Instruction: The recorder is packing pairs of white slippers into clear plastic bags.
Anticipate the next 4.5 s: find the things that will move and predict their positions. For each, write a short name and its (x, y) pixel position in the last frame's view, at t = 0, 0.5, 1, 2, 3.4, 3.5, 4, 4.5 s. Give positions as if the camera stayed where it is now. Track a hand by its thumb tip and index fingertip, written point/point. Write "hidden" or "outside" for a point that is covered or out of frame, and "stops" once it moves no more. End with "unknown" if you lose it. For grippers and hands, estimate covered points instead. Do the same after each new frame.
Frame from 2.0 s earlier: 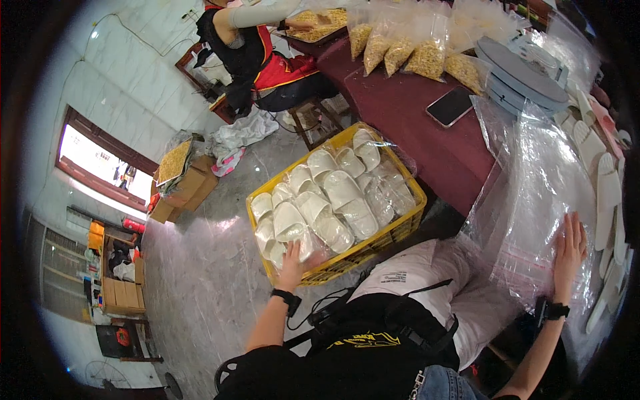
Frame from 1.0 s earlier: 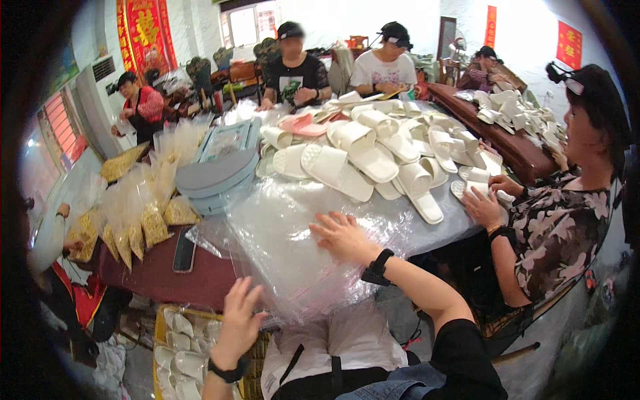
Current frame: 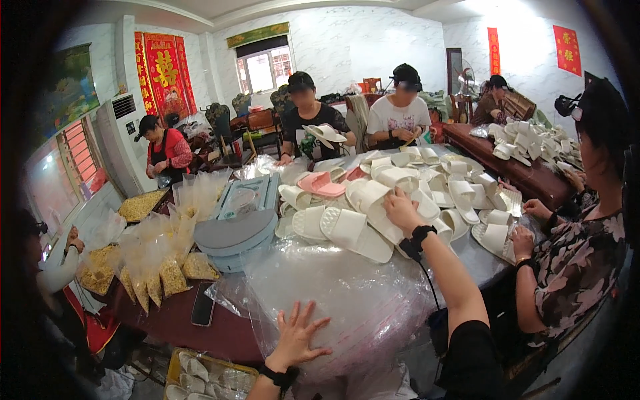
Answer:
pair of white slippers: (388, 200) (412, 219) (422, 312) (385, 342) (325, 315) (322, 307) (304, 280) (311, 294)
clear plastic bag: (335, 305) (335, 305) (326, 305) (323, 297) (322, 307) (317, 302) (311, 303) (323, 300)
left hand: (333, 353)/(328, 320) (328, 343)/(326, 319) (324, 348)/(321, 321) (307, 338)/(309, 328) (358, 363)/(368, 349) (357, 362)/(366, 349) (343, 362)/(349, 346) (308, 362)/(324, 340)
right hand: (384, 205)/(384, 201) (428, 221)/(423, 213) (449, 316)/(440, 307) (405, 356)/(400, 351) (350, 333)/(343, 318) (345, 322)/(340, 309) (319, 295)/(312, 284) (377, 320)/(366, 306)

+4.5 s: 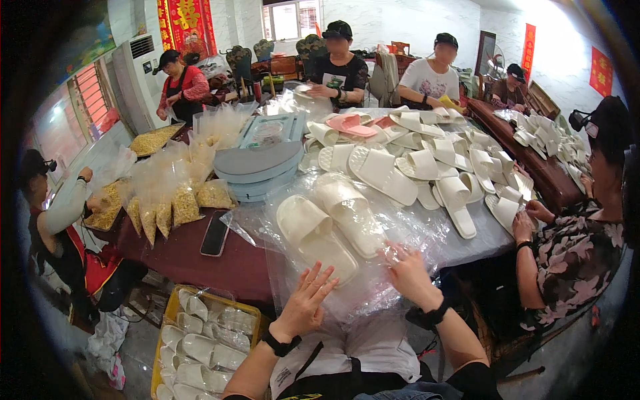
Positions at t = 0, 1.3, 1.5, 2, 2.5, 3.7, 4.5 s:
pair of white slippers: (331, 227) (331, 227) (329, 232) (325, 229) (329, 225) (337, 226) (274, 212)
clear plastic bag: (338, 240) (336, 243) (332, 243) (328, 237) (332, 235) (333, 233) (268, 216)
left hand: (317, 303)/(337, 279) (305, 292)/(308, 293) (297, 281)/(298, 289) (301, 275)/(294, 277) (339, 289)/(340, 271) (335, 271)/(339, 246) (245, 251)/(254, 238)
right hand: (389, 267)/(381, 250) (388, 253)/(385, 250) (379, 244)/(381, 239) (378, 243)/(381, 230) (373, 248)/(378, 237) (364, 246)/(359, 237) (419, 234)/(432, 208)

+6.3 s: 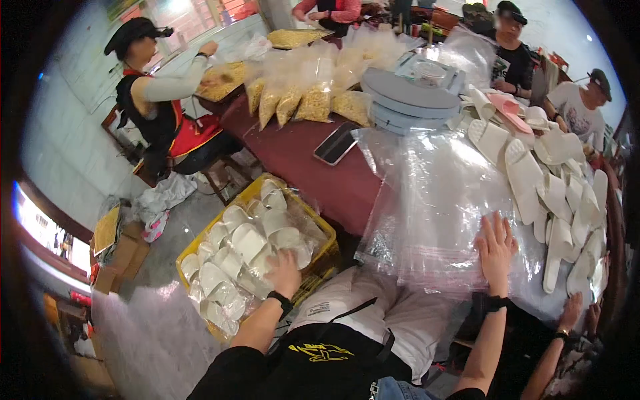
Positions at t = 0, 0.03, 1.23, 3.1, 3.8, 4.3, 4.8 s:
pair of white slippers: (266, 240) (269, 238) hidden (296, 213) stops
clear plastic bag: (268, 242) (271, 240) hidden (303, 214) stops
single white slipper: hidden hidden (582, 205) (582, 205) (582, 205) (584, 231) (580, 241)
left hand: (288, 269)/(285, 251) (287, 269)/(285, 251) (350, 229)/(356, 210) (428, 241)/(443, 218) (425, 246)/(439, 222) (429, 241)/(440, 217) (424, 245)/(440, 221)
right hand: (477, 238)/(483, 218) (478, 238)/(483, 218) (460, 227)/(471, 205) (521, 258)/(529, 232) (565, 234)/(568, 227) (575, 268)/(574, 263) (546, 254)/(547, 247)

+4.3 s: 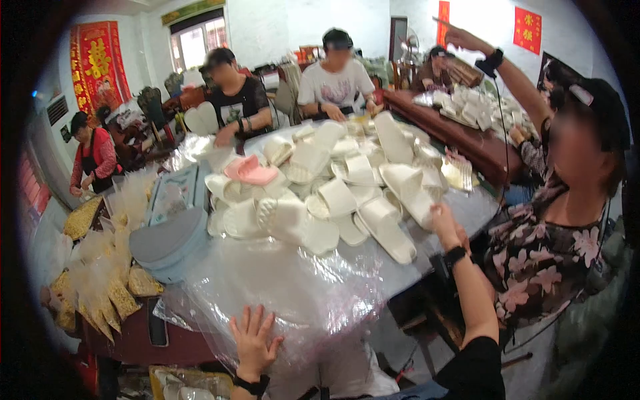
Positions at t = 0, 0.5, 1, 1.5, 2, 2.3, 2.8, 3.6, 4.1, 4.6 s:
pair of white textured slippers: (386, 228) (386, 228) (386, 228) (386, 228) (386, 228) (386, 228) (384, 234) (385, 261) (375, 245) (383, 248)
single white slipper: (409, 192) (411, 204) (401, 190) (405, 204) (409, 207) (407, 208) (413, 206) (418, 236) (404, 217) (415, 209)
right hand: (432, 212)/(428, 210) (395, 234)/(390, 229) (386, 230)/(385, 224) (394, 241)/(395, 232) (388, 236)/(390, 230) (389, 236)/(391, 230) (394, 234)/(393, 228) (409, 260)/(406, 251) (396, 243)/(394, 238) (403, 240)/(402, 235)

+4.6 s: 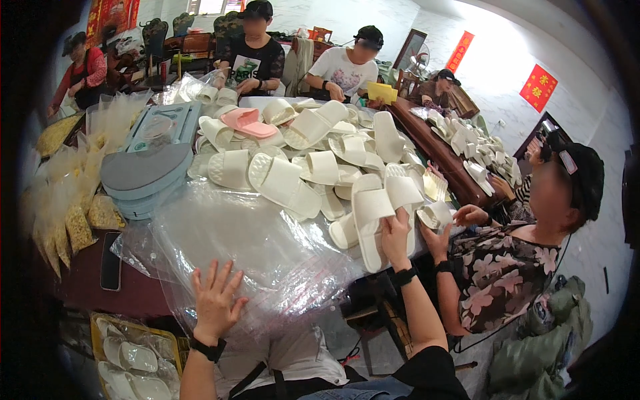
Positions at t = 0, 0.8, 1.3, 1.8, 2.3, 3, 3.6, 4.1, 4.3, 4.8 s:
pair of white textured slippers: (370, 220) (366, 235) (366, 235) (366, 235) (366, 235) (370, 236) (390, 226) (379, 237) stops
single white slipper: (403, 195) (394, 205) (396, 203) (396, 188) (390, 202) stops
right hand: (381, 223)/(381, 218) (389, 237)/(381, 225) (386, 238)/(398, 213) (398, 222)/(395, 204) (390, 240)/(384, 221) (352, 278)/(357, 245) (362, 249)/(374, 228) (368, 238)/(371, 227) (386, 230)/(385, 224) (367, 245)/(368, 234)

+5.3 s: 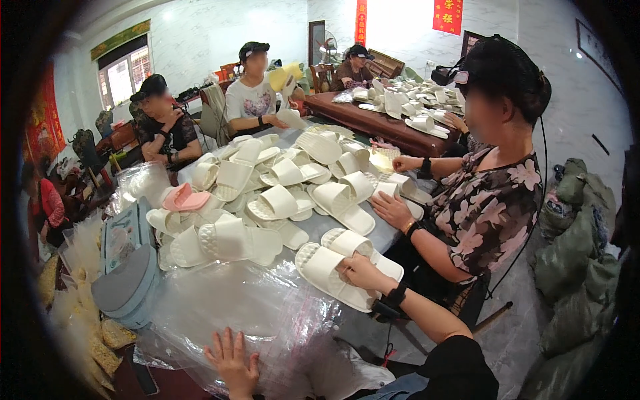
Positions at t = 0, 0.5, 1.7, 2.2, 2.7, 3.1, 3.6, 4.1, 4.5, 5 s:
pair of white textured slippers: (347, 268) (326, 250) (340, 319) (302, 350) (257, 341) (266, 337) (246, 320) (232, 306) (239, 318) (239, 318)
clear plastic bag: (243, 325) (243, 325) (239, 328) (220, 322) (213, 322) (223, 319) (231, 328) (238, 336) (250, 328) (251, 326)
left hand: (254, 353)/(240, 333) (259, 354)/(240, 333) (234, 351)/(234, 351) (255, 358)/(252, 360) (270, 360)/(262, 362) (270, 359)/(264, 339) (308, 376)/(312, 360) (290, 382)/(278, 365) (270, 378)/(266, 363) (262, 392)/(266, 376)
right hand: (344, 268)/(341, 267) (327, 254)/(320, 251) (374, 326)/(361, 313) (326, 349)/(315, 345) (278, 337)/(272, 332) (289, 340)/(284, 335) (255, 323)/(257, 317) (252, 324)/(238, 309) (343, 339)/(332, 336) (337, 317)/(315, 318)

